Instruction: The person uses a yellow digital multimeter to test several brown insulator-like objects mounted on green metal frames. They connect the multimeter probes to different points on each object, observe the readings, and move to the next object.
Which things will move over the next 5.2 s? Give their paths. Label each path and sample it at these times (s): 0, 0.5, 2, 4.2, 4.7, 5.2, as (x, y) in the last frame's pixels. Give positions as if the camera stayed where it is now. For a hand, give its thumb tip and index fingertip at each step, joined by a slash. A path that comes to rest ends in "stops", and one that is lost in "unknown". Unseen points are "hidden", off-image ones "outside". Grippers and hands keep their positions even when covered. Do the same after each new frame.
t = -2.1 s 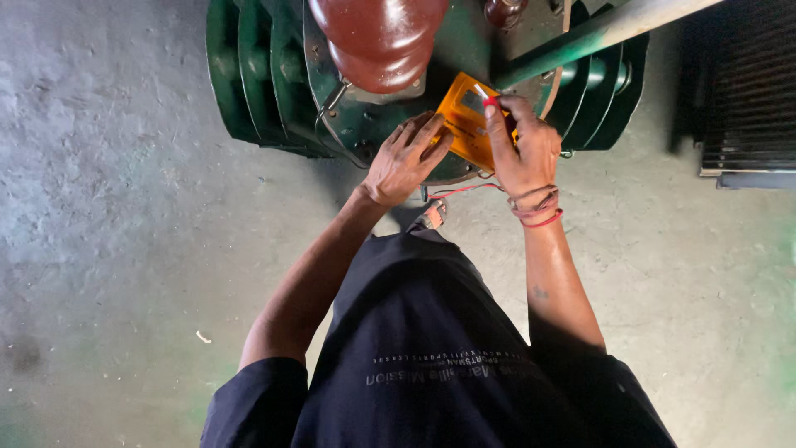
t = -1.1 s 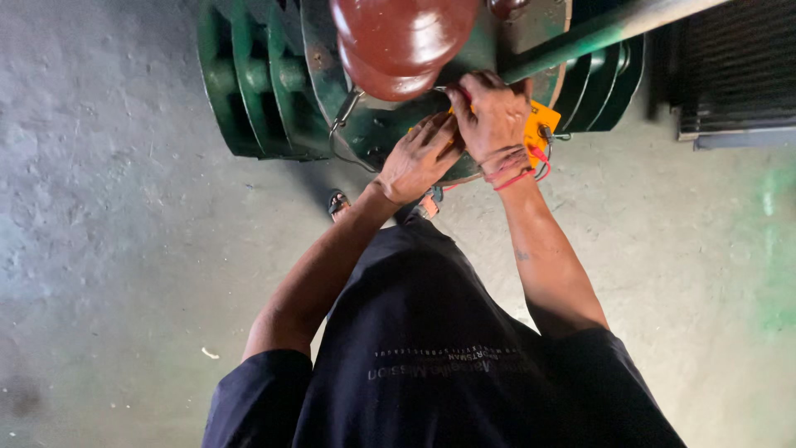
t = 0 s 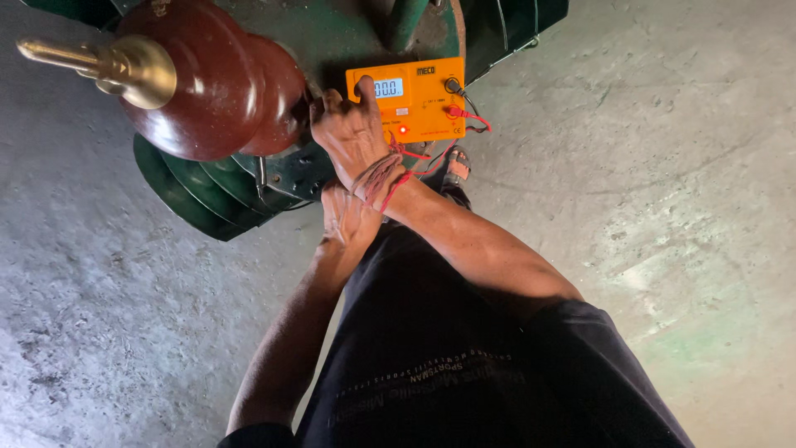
red test lead with alligator clip: (316, 100) (326, 96) (162, 79) hidden hidden hidden
left hand: (388, 185)/(387, 178) (377, 188)/(372, 150) (376, 184)/(378, 165) (381, 174)/(364, 133) (383, 178)/(367, 133) (356, 182)/(344, 146)
right hand: (331, 118)/(324, 110) (321, 99)/(330, 92) (182, 96)/(179, 53) unknown

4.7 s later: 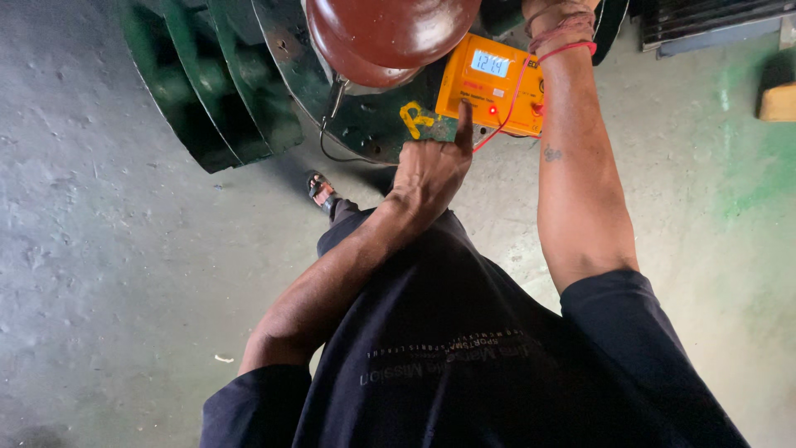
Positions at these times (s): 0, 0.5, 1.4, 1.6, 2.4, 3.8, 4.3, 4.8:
yellow digital multimeter: (495, 87) (495, 87) (495, 87) (495, 87) (532, 110) outside outside outside
red test lead with alligator clip: hidden hidden (550, 183) (457, 236) (518, 254) outside outside outside
black test lead with alligator clip: (335, 98) (335, 98) (341, 114) (418, 204) (515, 240) outside outside outside
left hand: (451, 151)/(458, 102) (444, 146)/(449, 106) (355, 125)/(351, 139) (414, 204)/(434, 212) (522, 238)/(514, 235) outside outside outside

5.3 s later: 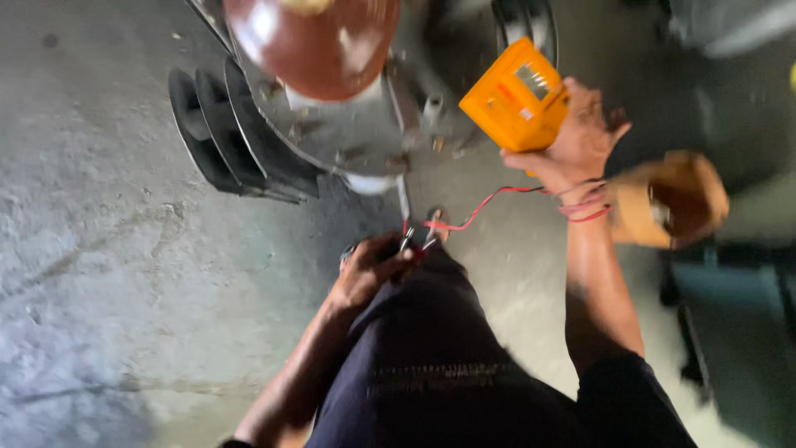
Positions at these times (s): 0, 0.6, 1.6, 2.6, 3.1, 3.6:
yellow digital multimeter: (520, 100) (456, 50) (475, 47) stops
red test lead with alligator clip: (419, 254) (463, 214) (487, 192) (503, 204) (506, 199) (471, 196)
black test lead with alligator clip: (404, 244) (443, 208) (374, 216) hidden hidden hidden
left hand: (413, 254)/(416, 255) (458, 212)/(459, 220) (364, 224)/(388, 213) (323, 114)/(315, 100) unknown
right hand: (505, 158)/(566, 83) (471, 96)/(485, 12) (497, 190)/(481, 185) (510, 206)/(503, 193) (516, 200)/(507, 193) (471, 201)/(466, 196)

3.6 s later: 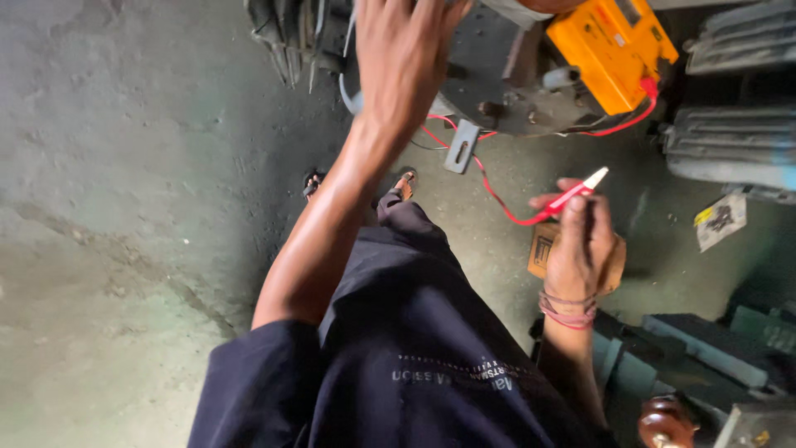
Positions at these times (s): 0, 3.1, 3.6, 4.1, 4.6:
red test lead with alligator clip: (572, 197) hidden hidden (576, 0) (777, 156)
left hand: (450, 20)/outside (526, 112)/(559, 50) (530, 76)/(571, 23) (530, 105)/(563, 38) (536, 84)/(574, 25)

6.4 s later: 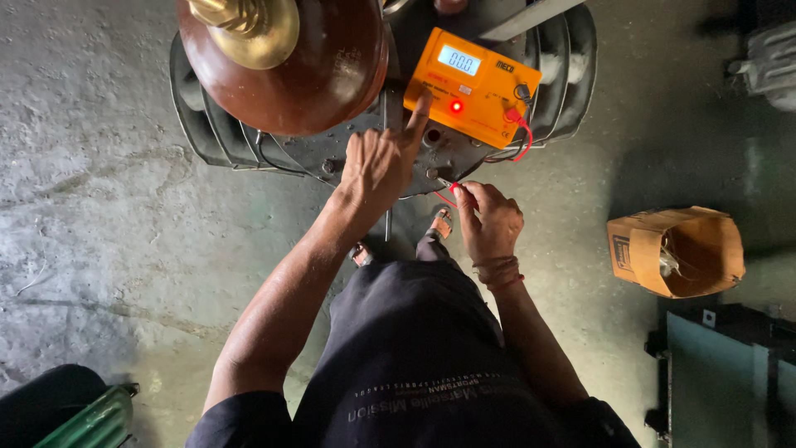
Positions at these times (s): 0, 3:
left hand: (396, 154)/(416, 90) (401, 136)/(427, 88)
right hand: (457, 192)/(462, 190) (392, 112)/(406, 93)

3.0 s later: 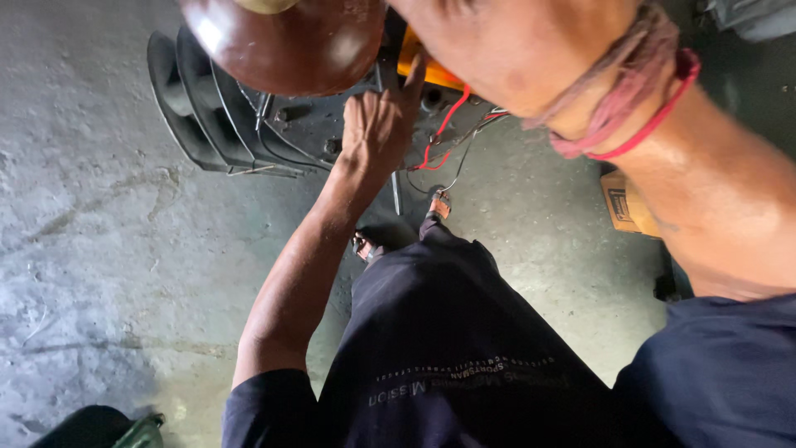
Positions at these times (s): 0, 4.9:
black test lead with alligator clip: (264, 107) (242, 113)
left hand: (396, 105)/(417, 50) (276, 115)/(237, 91)
right hand: (405, 54)/(416, 32) (669, 54)/(639, 66)

